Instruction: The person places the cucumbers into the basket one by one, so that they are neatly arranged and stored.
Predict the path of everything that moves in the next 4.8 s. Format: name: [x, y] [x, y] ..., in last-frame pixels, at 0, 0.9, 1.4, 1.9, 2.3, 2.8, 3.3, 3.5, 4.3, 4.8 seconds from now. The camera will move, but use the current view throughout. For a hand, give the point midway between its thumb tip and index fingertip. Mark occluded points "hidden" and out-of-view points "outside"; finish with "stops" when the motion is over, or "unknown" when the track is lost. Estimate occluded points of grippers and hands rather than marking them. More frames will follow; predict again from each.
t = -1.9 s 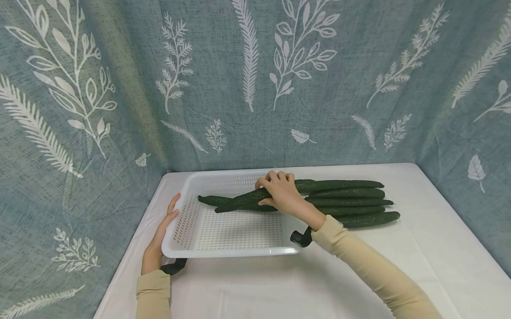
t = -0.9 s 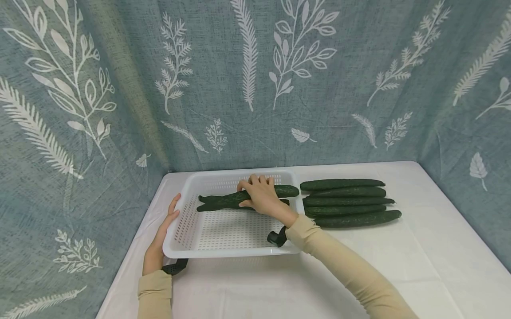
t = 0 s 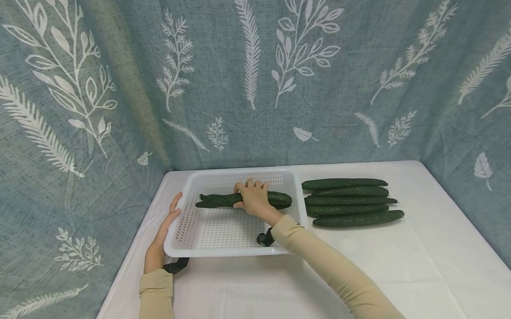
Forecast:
long dark green cucumber: [243, 198] [248, 203] [247, 213] stops
right hand: [226, 197] [230, 203] [228, 205] [223, 198] [226, 190] [232, 186] [241, 186] [246, 187] [269, 189] [285, 188]

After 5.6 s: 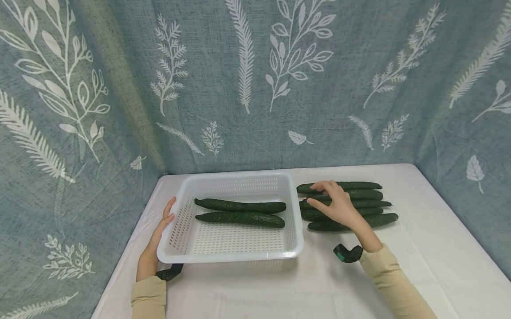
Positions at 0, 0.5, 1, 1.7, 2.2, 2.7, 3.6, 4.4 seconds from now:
right hand: [298, 194] [310, 201] [324, 209] [338, 217] [344, 219] stops

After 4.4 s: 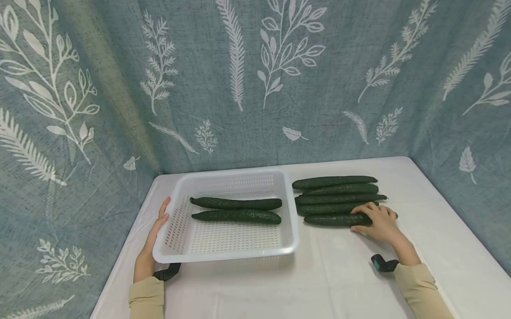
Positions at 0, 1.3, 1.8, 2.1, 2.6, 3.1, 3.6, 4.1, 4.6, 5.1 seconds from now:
long dark green cucumber: [350, 220] [351, 219] [351, 214] [350, 210] [349, 202] [340, 196] [322, 197] [298, 195] [278, 196] [263, 202]
right hand: [338, 218] [335, 217] [337, 213] [338, 209] [335, 202] [325, 196] [307, 195] [286, 194] [267, 195] [253, 200]

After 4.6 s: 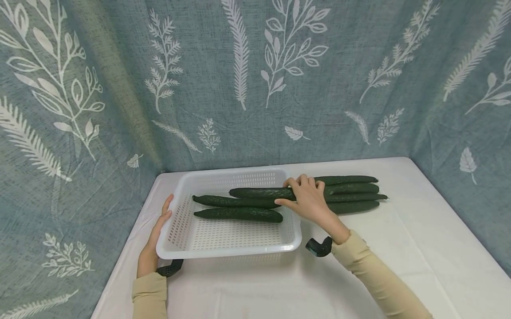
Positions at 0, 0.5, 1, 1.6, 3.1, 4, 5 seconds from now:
long dark green cucumber: [281, 194] [266, 200] [250, 209] [240, 219] [238, 233] [240, 243] [239, 245]
right hand: [269, 193] [256, 198] [240, 207] [230, 217] [228, 229] [228, 236] [229, 225]

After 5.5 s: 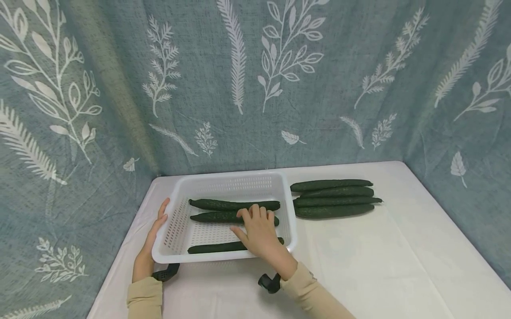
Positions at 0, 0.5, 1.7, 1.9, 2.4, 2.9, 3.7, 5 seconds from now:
right hand: [226, 220] [228, 214] [261, 204] [269, 202] [288, 200] [301, 203] [311, 208] [311, 214]

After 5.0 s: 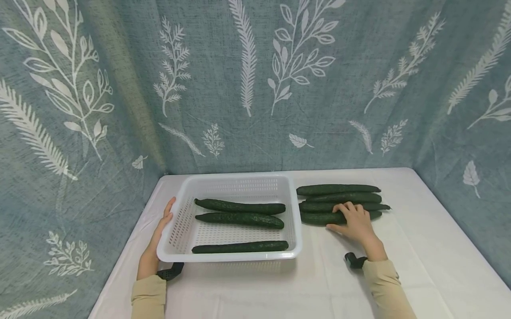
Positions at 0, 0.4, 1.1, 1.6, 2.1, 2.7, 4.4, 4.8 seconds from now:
long dark green cucumber: [341, 218] [342, 218] [342, 219] [342, 219] [342, 219] [344, 216] [356, 210] [354, 210]
right hand: [318, 218] [318, 217] [318, 217] [317, 217] [318, 216] [319, 213] [328, 206] [326, 207]

